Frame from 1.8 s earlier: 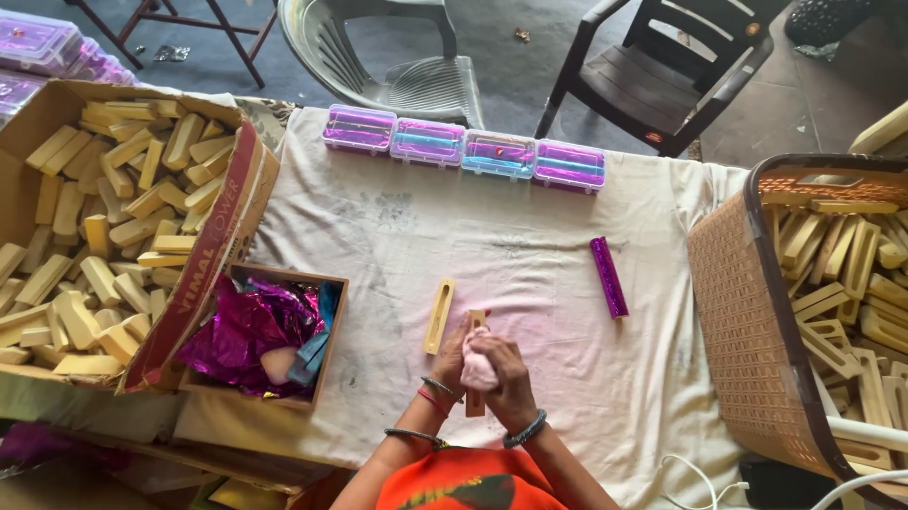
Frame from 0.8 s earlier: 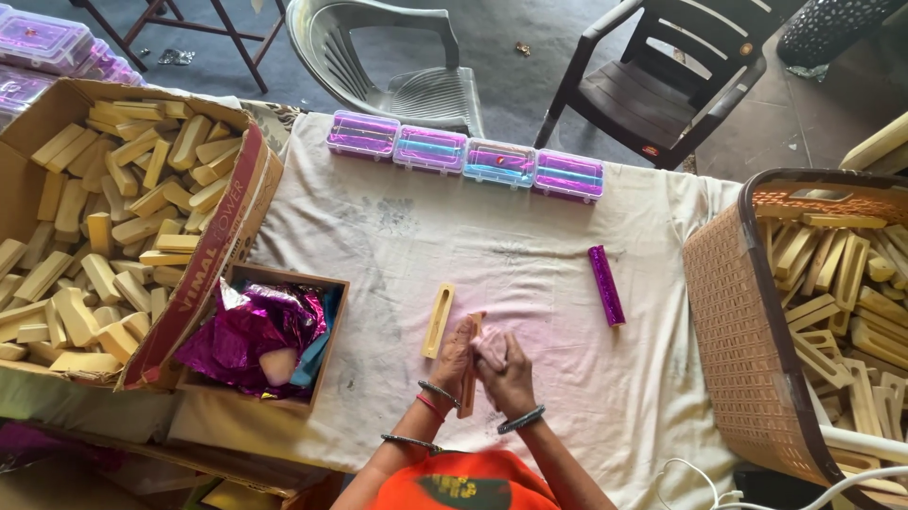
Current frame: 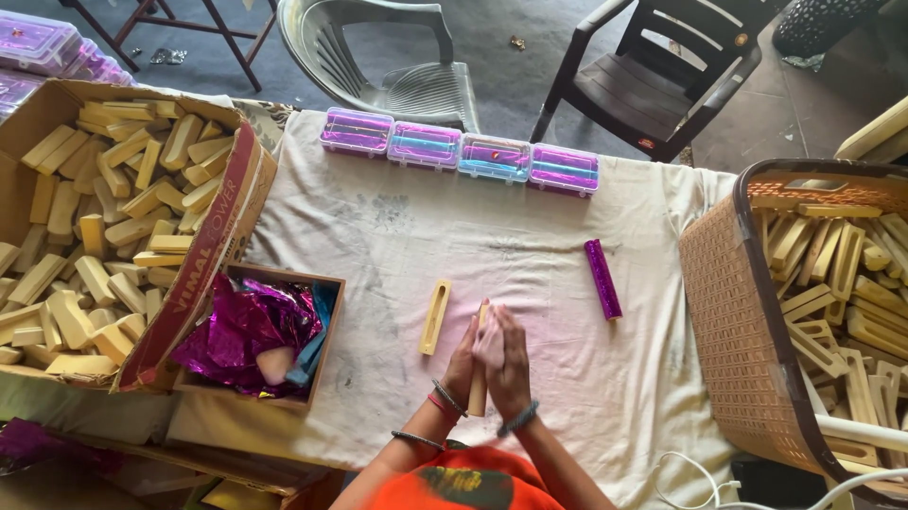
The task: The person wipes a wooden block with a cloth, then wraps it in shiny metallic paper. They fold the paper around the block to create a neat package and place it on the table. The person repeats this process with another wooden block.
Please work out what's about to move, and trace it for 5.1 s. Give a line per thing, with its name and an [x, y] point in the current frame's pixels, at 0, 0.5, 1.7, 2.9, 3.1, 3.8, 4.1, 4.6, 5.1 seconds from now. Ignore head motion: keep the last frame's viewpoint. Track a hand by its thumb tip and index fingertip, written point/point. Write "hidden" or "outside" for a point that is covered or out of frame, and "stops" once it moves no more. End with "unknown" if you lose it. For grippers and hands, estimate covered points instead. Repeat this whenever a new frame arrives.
grooved wooden block: [480, 363] [461, 333] [485, 315] [496, 333] [495, 326] [492, 336] [491, 336] [492, 335] [484, 353]
pink cloth: [490, 340] [462, 384] [535, 352] [546, 322] [504, 347] [527, 313] [507, 331] [520, 321] [590, 361]
left hand: [474, 318]/[503, 316] [445, 306]/[471, 296] [471, 325]/[484, 319] [481, 321]/[500, 336] [484, 322]/[502, 335] [487, 332]/[500, 346] [484, 331]/[499, 343] [486, 334]/[500, 346] [480, 346]/[489, 344]
right hand: [486, 340]/[497, 309] [455, 384]/[453, 353] [522, 344]/[533, 328] [548, 317]/[549, 308] [505, 347]/[506, 339] [512, 316]/[521, 312] [495, 333]/[501, 330] [511, 317]/[516, 315] [573, 360]/[593, 349]

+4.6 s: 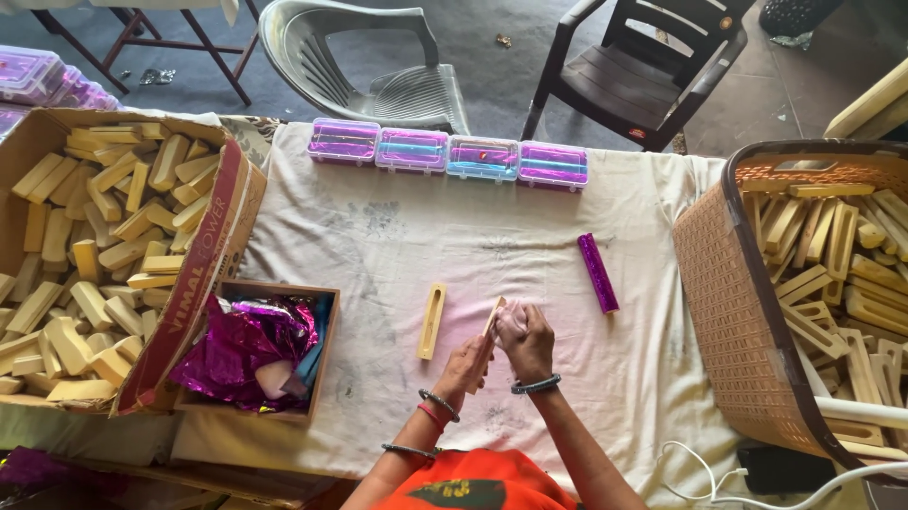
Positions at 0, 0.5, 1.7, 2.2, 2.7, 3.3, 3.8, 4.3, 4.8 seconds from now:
grooved wooden block: [485, 337] [478, 356] [527, 359] [559, 372] [563, 370] [464, 342] [458, 340] [461, 341] [506, 328]
grooved wooden block: [430, 322] [430, 322] [439, 325] [475, 340] [474, 343] [462, 351] hidden hidden hidden
pink cloth: [511, 322] [583, 357] [669, 378] stops
left hand: [479, 337]/[493, 348] [475, 349]/[484, 346] [429, 356]/[419, 340] [439, 338]/[433, 309] [426, 337]/[427, 327] [424, 342]/[429, 331] stops
right hand: [501, 318]/[507, 316] [567, 357]/[587, 345] [532, 385]/[543, 358] [562, 389]/[578, 373] [569, 387]/[575, 373] [479, 354]/[468, 331] [468, 353]/[459, 331] [469, 353]/[460, 332] [507, 343]/[508, 323]

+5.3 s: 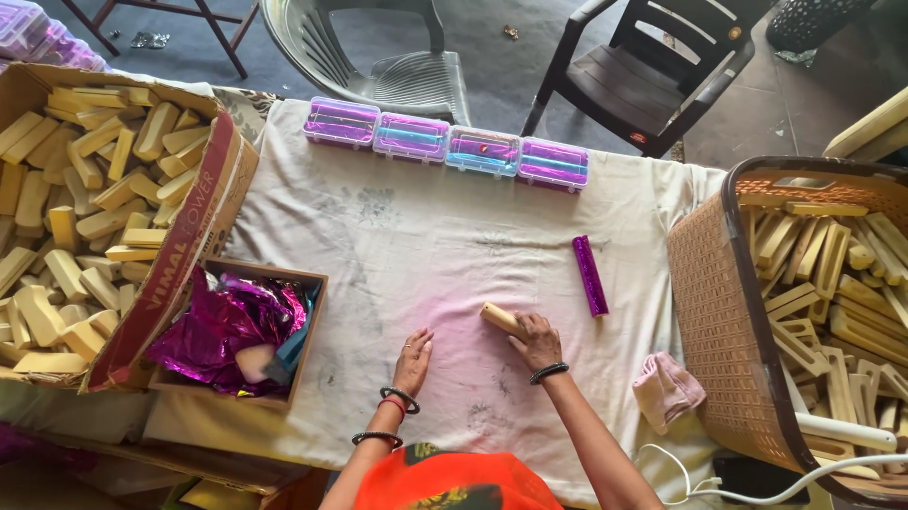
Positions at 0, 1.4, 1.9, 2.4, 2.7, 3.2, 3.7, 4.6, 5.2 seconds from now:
grooved wooden block: [509, 323] [518, 337] [511, 338] [501, 333] [502, 339] [497, 346] stops
grooved wooden block: hidden [522, 327] [515, 327] [509, 324] [507, 329] [503, 336] stops
blue and silver foil sheet: hidden hidden hidden hidden hidden [289, 362] [322, 349] [326, 346] [291, 354]
left hand: [429, 342]/[433, 331] [403, 371]/[403, 361] [214, 366]/[221, 356] [245, 348]/[244, 342] [267, 341]/[267, 338] [297, 358]/[290, 355] [313, 376]/[298, 352] [309, 376]/[308, 365] [279, 365]/[276, 358]
right hand: [512, 340]/[515, 314] [532, 347]/[542, 316] [520, 343]/[537, 314] [511, 346]/[539, 323] [512, 343]/[541, 321] [389, 344]/[396, 325] [336, 346]/[340, 333] [345, 342]/[345, 338] [322, 349]/[330, 330]

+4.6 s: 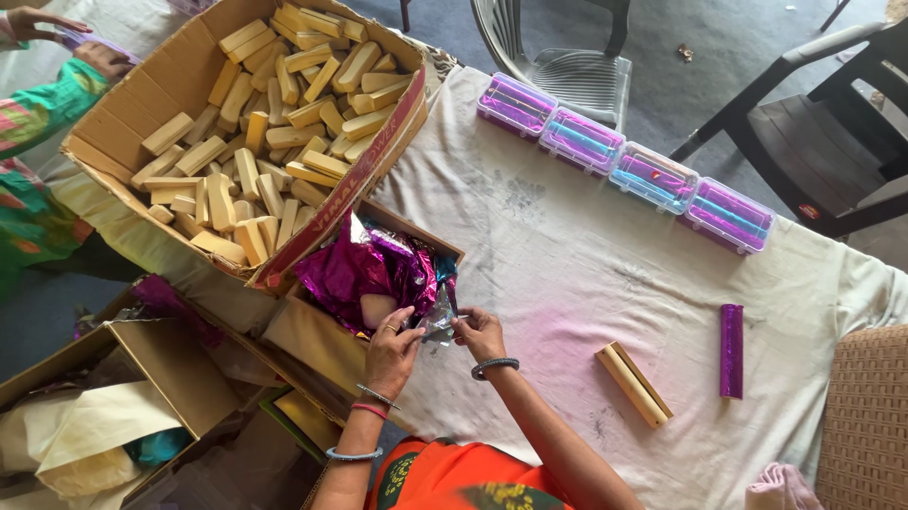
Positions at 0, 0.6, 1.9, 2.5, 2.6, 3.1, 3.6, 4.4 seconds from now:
blue and silver foil sheet: [438, 316] [413, 314] [403, 329] [412, 324] [411, 324] [424, 318] [439, 297] [518, 286]
left hand: [421, 339]/[422, 329] [400, 320]/[399, 312] [414, 332]/[407, 305] [420, 324]/[415, 305] [420, 323]/[416, 305] [426, 321]/[421, 307] [422, 323]/[421, 306] [421, 323]/[417, 314]
right hand: [453, 318]/[453, 313] [438, 318]/[447, 302] [415, 338]/[410, 331] [422, 327]/[419, 321] [422, 326]/[421, 321] [436, 324]/[438, 320] [460, 325]/[466, 324] [595, 335]/[593, 329]

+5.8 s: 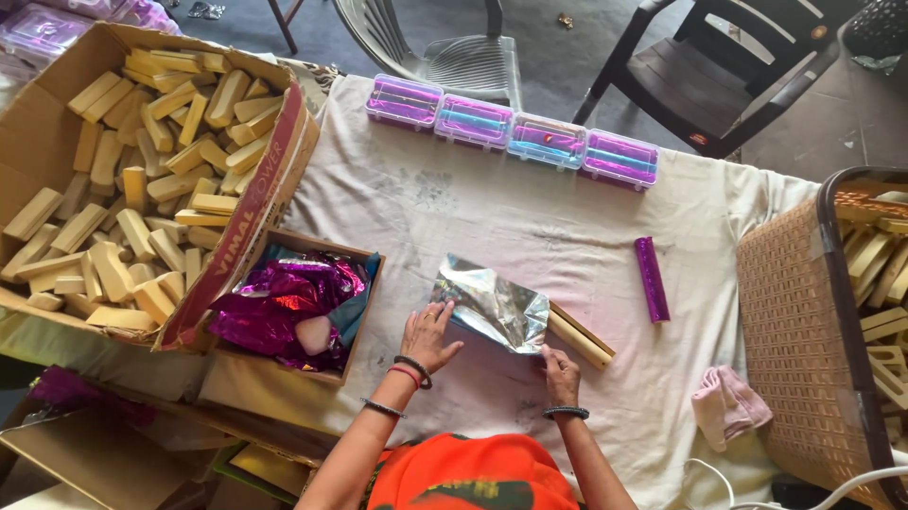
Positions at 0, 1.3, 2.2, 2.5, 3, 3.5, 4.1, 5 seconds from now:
grooved wooden block: [575, 339] [575, 339] [577, 325] [617, 328] [629, 337] stops
grooved wooden block: [583, 330] [583, 330] [585, 319] [626, 322] [640, 331] stops
blue and silver foil sheet: [491, 305] [477, 332] [475, 321] [485, 322] [495, 321] [498, 327] [497, 324] [511, 329]
left hand: [461, 345]/[449, 301] [490, 342]/[500, 309] [507, 348]/[499, 308] [519, 346]/[503, 307] [517, 354]/[508, 317] [514, 380]/[512, 323] [502, 375]/[511, 324] [521, 382]/[522, 327]
right hand: [547, 347]/[539, 348] [549, 323]/[538, 314] [579, 347]/[588, 317] [609, 341]/[627, 318] [520, 344]/[526, 321] [530, 356]/[539, 321] [512, 397]/[511, 371] [605, 351]/[606, 341]

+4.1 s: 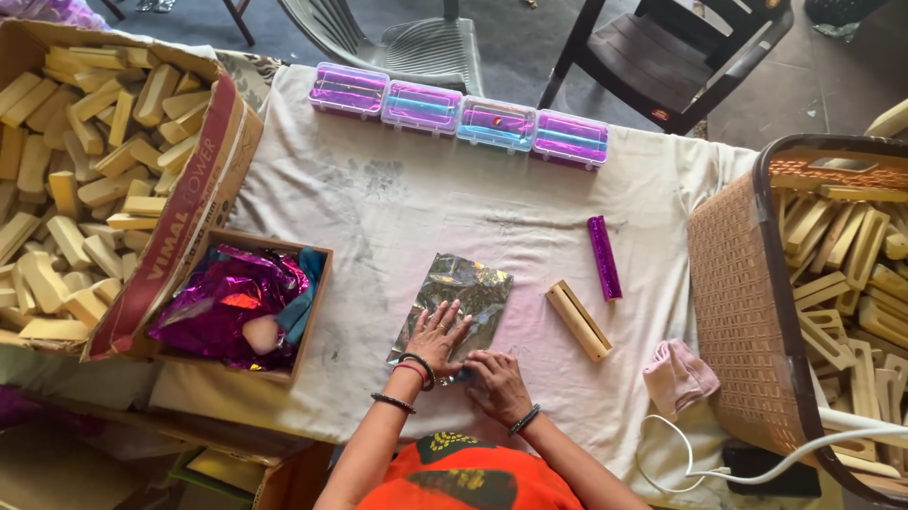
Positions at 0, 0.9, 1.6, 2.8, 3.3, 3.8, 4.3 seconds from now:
grooved wooden block: [575, 323] [575, 323] [565, 316] [567, 304] [510, 292] [490, 284] [492, 275]
grooved wooden block: [586, 316] [586, 316] [572, 310] [578, 303] [535, 306] [503, 279] [502, 273]
left hand: [463, 367]/[470, 317] [481, 373]/[481, 319] stops
right hand: [470, 390]/[467, 364] [562, 338]/[562, 328] [564, 336]/[576, 311] [560, 320]/[574, 299] [541, 325]/[542, 314] [506, 296]/[519, 284] [500, 298]/[513, 277]

